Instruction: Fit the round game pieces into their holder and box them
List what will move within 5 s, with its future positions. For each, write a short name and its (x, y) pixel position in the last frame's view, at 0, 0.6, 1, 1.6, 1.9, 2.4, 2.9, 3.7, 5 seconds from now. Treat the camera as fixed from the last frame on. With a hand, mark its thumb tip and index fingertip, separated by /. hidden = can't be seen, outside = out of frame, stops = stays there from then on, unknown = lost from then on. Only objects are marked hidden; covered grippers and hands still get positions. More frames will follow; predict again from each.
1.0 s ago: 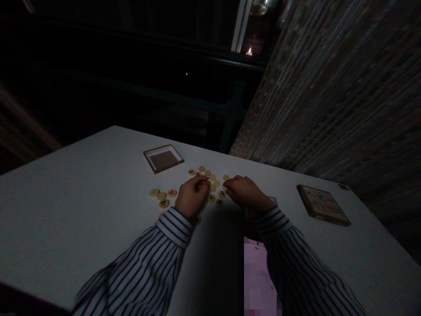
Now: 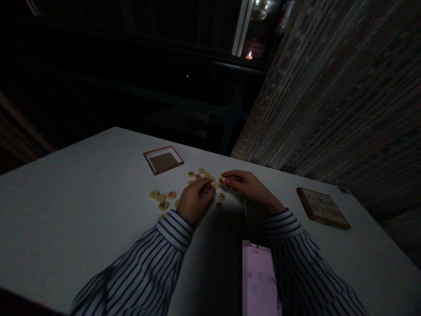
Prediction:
round wooden chess piece, red character: (222, 180) (218, 185) (225, 183) (228, 189) (228, 190) (228, 189) hidden hidden hidden
round wooden chess piece, black character: (161, 217) (161, 217) (161, 217) (161, 217) (161, 217) hidden hidden (162, 220) (173, 186)
left hand: (214, 190)/(214, 181) (218, 190)/(218, 183) (216, 190)/(218, 183) (217, 193)/(219, 187) (217, 192)/(218, 187) (211, 186)/(211, 181) (162, 186)/(161, 181) (166, 223)/(167, 215) (171, 185)/(174, 180)
right hand: (224, 181)/(221, 177) (222, 183)/(216, 181) (225, 183)/(222, 181) (229, 188)/(228, 187) (228, 188)/(230, 189) (231, 184)/(233, 187) (232, 180)/(226, 176) (210, 201)/(206, 195) (175, 192)/(174, 185)

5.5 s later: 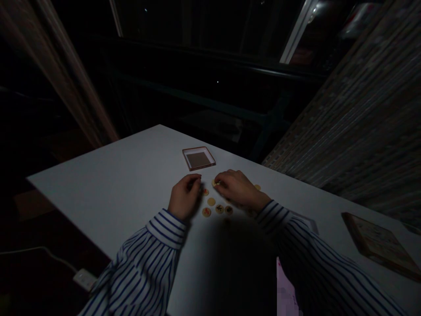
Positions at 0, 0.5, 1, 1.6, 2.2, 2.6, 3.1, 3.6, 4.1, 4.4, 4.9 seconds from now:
round wooden chess piece: hidden hidden (223, 184) (221, 181) (218, 174) (208, 176) (207, 181) (207, 181) hidden hidden hidden
round wooden chess piece, black character: (211, 202) (211, 202) (211, 202) (211, 202) (211, 202) (211, 202) (211, 202) (211, 202) (220, 182) (223, 178) (223, 181)
left hand: (201, 180)/(201, 177) (192, 181)/(194, 176) (204, 177)/(208, 173) (208, 174)/(213, 170) (220, 177)/(220, 170) (211, 177)/(211, 176) (209, 182)/(205, 185) (208, 178)/(207, 181) (207, 172)/(213, 167) (217, 181)/(221, 172) (224, 186)/(224, 179)
right hand: (216, 186)/(215, 183) (215, 189)/(216, 188) (225, 182)/(226, 183) (222, 181)/(221, 181) (221, 171)/(218, 173) (230, 178)/(227, 178) (217, 199)/(215, 199) (214, 204)/(211, 202) (220, 184)/(218, 185) (226, 177)/(224, 178) (229, 176)/(227, 178)

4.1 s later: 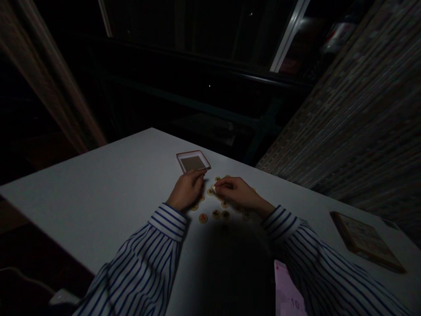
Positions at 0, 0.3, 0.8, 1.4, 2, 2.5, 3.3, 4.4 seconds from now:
round wooden chess piece, black character: (216, 187) (219, 182) (218, 186) (213, 201) stops
round wooden chess piece, red character: (228, 178) (228, 178) (228, 178) (228, 178) (228, 178) (230, 171) (234, 165) (213, 176)
left hand: (203, 177)/(208, 172) (212, 185)/(217, 177) (220, 191)/(220, 184) (215, 205)/(213, 200) (216, 207)/(214, 201) (217, 183)/(218, 177) (234, 166)/(234, 164) (212, 181)/(208, 180)
right hand: (216, 189)/(214, 189) (222, 181)/(220, 183) (225, 181)/(223, 183) (238, 179)/(235, 178) (228, 179)/(227, 179) (231, 169)/(229, 171) (237, 162)/(233, 164) (234, 183)/(232, 181)

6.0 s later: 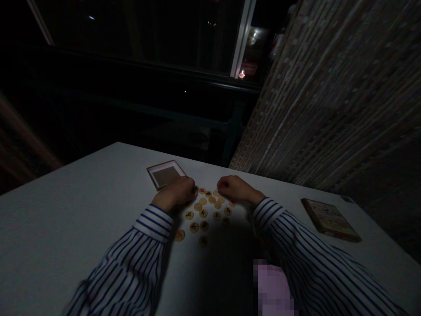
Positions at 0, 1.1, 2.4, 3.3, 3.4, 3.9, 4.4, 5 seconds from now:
round wooden chess piece, red character: (216, 193) (216, 193) (214, 179) (216, 186) stops
round wooden chess piece, red character: hidden hidden hidden hidden hidden hidden (229, 193) (223, 182)
left hand: (195, 193)/(191, 194) (198, 191)/(195, 195) (214, 183)/(215, 178) (199, 185)/(199, 180) (199, 185)/(199, 181) (201, 187)/(201, 183) (203, 187)/(203, 184) (215, 186)/(216, 178)
right hand: (221, 190)/(218, 189) (218, 195)/(216, 190) (215, 178)/(213, 179) (217, 184)/(214, 183) (217, 185)/(215, 183) (220, 183)/(218, 182) (230, 196)/(229, 193) (225, 179)/(222, 181)

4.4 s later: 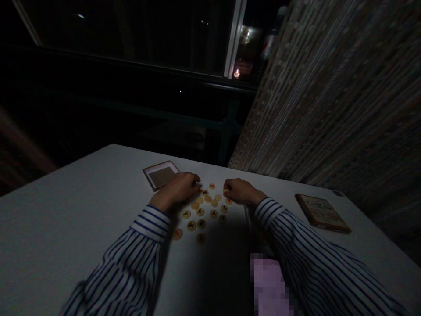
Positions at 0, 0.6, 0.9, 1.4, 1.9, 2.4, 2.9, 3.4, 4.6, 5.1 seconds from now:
round wooden chess piece, red character: (226, 191) (219, 180) (214, 180) (222, 187) (227, 190) (227, 190) hidden hidden hidden hidden
left hand: (199, 186)/(200, 184) (211, 185)/(212, 177) (215, 184)/(215, 178) (202, 194)/(202, 194) (201, 200)/(199, 200) (201, 201)/(199, 201) (203, 177)/(203, 174) (202, 175)/(205, 176) (189, 199)/(194, 197) (191, 208)/(197, 204)
right hand: (226, 194)/(225, 191) (221, 178)/(217, 180) (217, 178)/(213, 180) (223, 186)/(221, 187) (228, 190)/(227, 191) (229, 187)/(228, 189) (223, 179)/(219, 177) (203, 182)/(202, 175) (204, 184)/(204, 184) (209, 183)/(206, 180)

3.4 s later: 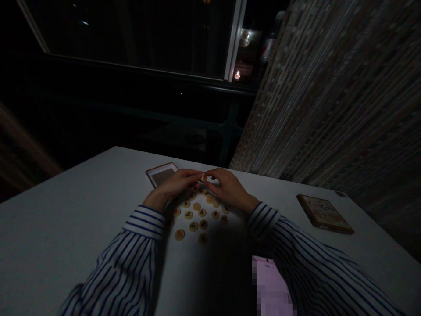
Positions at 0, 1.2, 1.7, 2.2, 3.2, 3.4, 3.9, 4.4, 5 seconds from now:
round wooden chess piece, black character: (197, 206) (197, 206) (197, 206) (199, 198) (203, 181) (203, 183) (202, 197) (201, 201) (201, 201)
left hand: (204, 177)/(207, 177) (192, 200)/(197, 198) (194, 209)/(200, 205) unknown
right hand: (206, 183)/(204, 176) (206, 185)/(206, 185) (211, 184)/(208, 182) (214, 183)/(211, 181) (204, 186)/(202, 178) (201, 188)/(202, 182) (203, 200)/(202, 196) (207, 201)/(205, 196) (210, 201)/(211, 200)

